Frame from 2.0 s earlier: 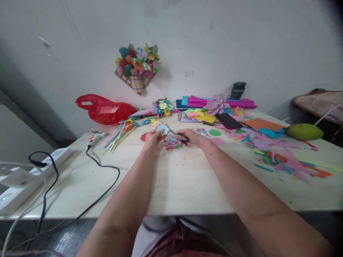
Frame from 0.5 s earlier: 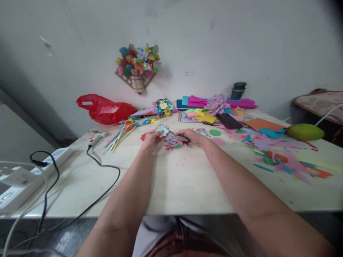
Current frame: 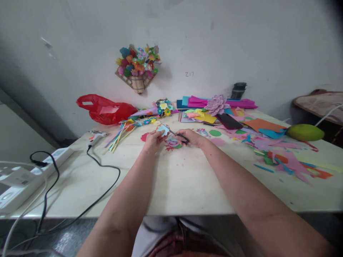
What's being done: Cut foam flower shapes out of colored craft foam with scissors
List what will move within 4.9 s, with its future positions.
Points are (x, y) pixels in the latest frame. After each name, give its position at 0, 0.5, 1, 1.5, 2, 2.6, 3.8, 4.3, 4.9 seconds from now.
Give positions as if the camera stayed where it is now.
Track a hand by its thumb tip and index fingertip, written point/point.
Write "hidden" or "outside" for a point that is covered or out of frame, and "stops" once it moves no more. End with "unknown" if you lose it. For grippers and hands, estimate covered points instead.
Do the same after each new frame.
black-handled scissors: (175, 134) (175, 133) (175, 134) (175, 133) (175, 133) (175, 133) (175, 133) (178, 128) (184, 126)
light blue flower template with red foam: (163, 131) (164, 130) (165, 131) (167, 133) (168, 133) (169, 134) (167, 133) (169, 137) (173, 139)
left hand: (164, 131)/(163, 129) (166, 130)/(164, 131) (166, 132)/(165, 131) (167, 134)/(165, 133) (168, 133)/(166, 133) (168, 134)/(166, 134) (166, 134)/(163, 134) (171, 136)/(165, 137) (173, 139)/(168, 139)
right hand: (173, 138)/(175, 139) (174, 137)/(175, 138) (175, 139)/(175, 138) (175, 139)/(174, 138) (174, 137)/(174, 138) (173, 138)/(173, 137) (172, 138)/(173, 137) (173, 135)/(174, 131) (180, 134)/(181, 126)

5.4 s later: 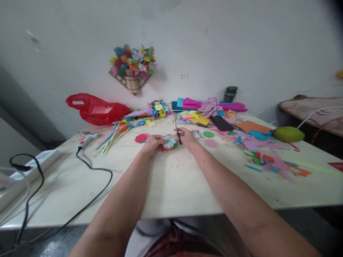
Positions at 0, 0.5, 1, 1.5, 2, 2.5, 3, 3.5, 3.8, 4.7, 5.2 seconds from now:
black-handled scissors: (177, 129) (177, 129) (177, 130) (178, 130) (174, 131) (176, 131) (176, 131) (172, 137) stops
light blue flower template with red foam: (169, 141) (168, 139) (168, 139) (169, 141) (166, 138) (165, 137) (163, 136) (160, 134) stops
left hand: (170, 141)/(166, 141) (170, 139)/(164, 140) (170, 138)/(164, 139) (171, 140)/(166, 141) (169, 137)/(166, 137) (169, 139)/(167, 138) (166, 136)/(165, 135) (163, 134)/(162, 132) stops
right hand: (173, 138)/(174, 131) (173, 137)/(174, 131) (172, 137)/(174, 131) (172, 134)/(175, 129) (168, 138)/(172, 132) (170, 136)/(173, 131) (170, 137)/(172, 134) (171, 140)/(174, 145) stops

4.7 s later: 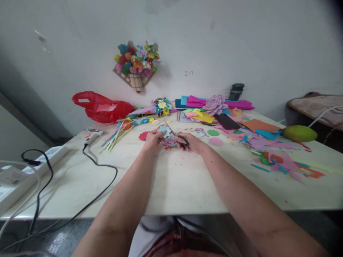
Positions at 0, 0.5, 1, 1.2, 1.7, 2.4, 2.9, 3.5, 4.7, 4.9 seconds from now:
right hand: (173, 139)/(177, 143) (173, 139)/(176, 143) (174, 140)/(178, 144) (174, 141)/(179, 144) (175, 144)/(179, 145) (174, 144)/(179, 145) (175, 145)/(178, 146) (175, 146)/(177, 146) (174, 143)/(177, 144) (174, 142)/(176, 144)

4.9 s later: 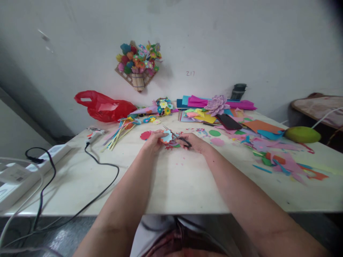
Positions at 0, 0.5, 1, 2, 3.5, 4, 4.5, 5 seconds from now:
black-handled scissors: (177, 137) (176, 135) (176, 136) (176, 136) (181, 130) (184, 128) (179, 131) (180, 129)
light blue flower template with red foam: (167, 136) (169, 135) (170, 135) (167, 136) (173, 141) (173, 141) (175, 145) (172, 139)
left hand: (168, 134)/(166, 133) (171, 133)/(165, 134) (170, 133)/(167, 134) (168, 133)/(166, 134) (176, 140)/(171, 140) (175, 140)/(171, 140) (177, 144)/(172, 144) (175, 139)/(174, 138)
right hand: (175, 142)/(178, 144) (175, 139)/(179, 143) (172, 140)/(177, 142) (172, 141)/(176, 143) (178, 139)/(178, 132) (179, 135)/(181, 130) (177, 139)/(176, 132) (178, 137)/(178, 132)

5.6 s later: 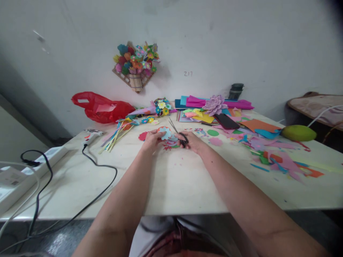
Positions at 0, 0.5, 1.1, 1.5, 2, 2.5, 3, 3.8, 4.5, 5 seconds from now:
right hand: (174, 135)/(176, 138) (174, 140)/(177, 144) (173, 142)/(178, 145) (173, 142)/(179, 145) (174, 142)/(179, 144) (174, 143)/(179, 145) (174, 144)/(178, 145) stops

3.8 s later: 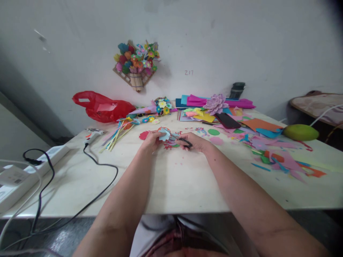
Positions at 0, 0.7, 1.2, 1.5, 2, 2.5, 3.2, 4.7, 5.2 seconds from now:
black-handled scissors: (177, 138) (177, 138) (177, 137) (177, 136) (176, 133) (176, 132) (174, 133) (180, 133) (184, 128)
light blue flower template with red foam: (164, 134) (165, 134) (165, 135) (166, 135) (168, 133) (169, 132) (169, 132) (170, 134) (174, 140)
left hand: (166, 134)/(166, 133) (166, 134)/(166, 132) (166, 133)/(167, 131) (166, 134)/(167, 131) (168, 131)/(167, 129) (168, 131)/(166, 130) (170, 130)/(167, 132) (169, 132)/(165, 134) (175, 137)/(172, 138)
right hand: (175, 145)/(178, 145) (175, 143)/(177, 144) (176, 143)/(176, 143) (175, 143)/(176, 142) (174, 138)/(176, 140) (172, 137)/(176, 139) (169, 136)/(174, 139) (173, 137)/(176, 136) (177, 133)/(180, 128)

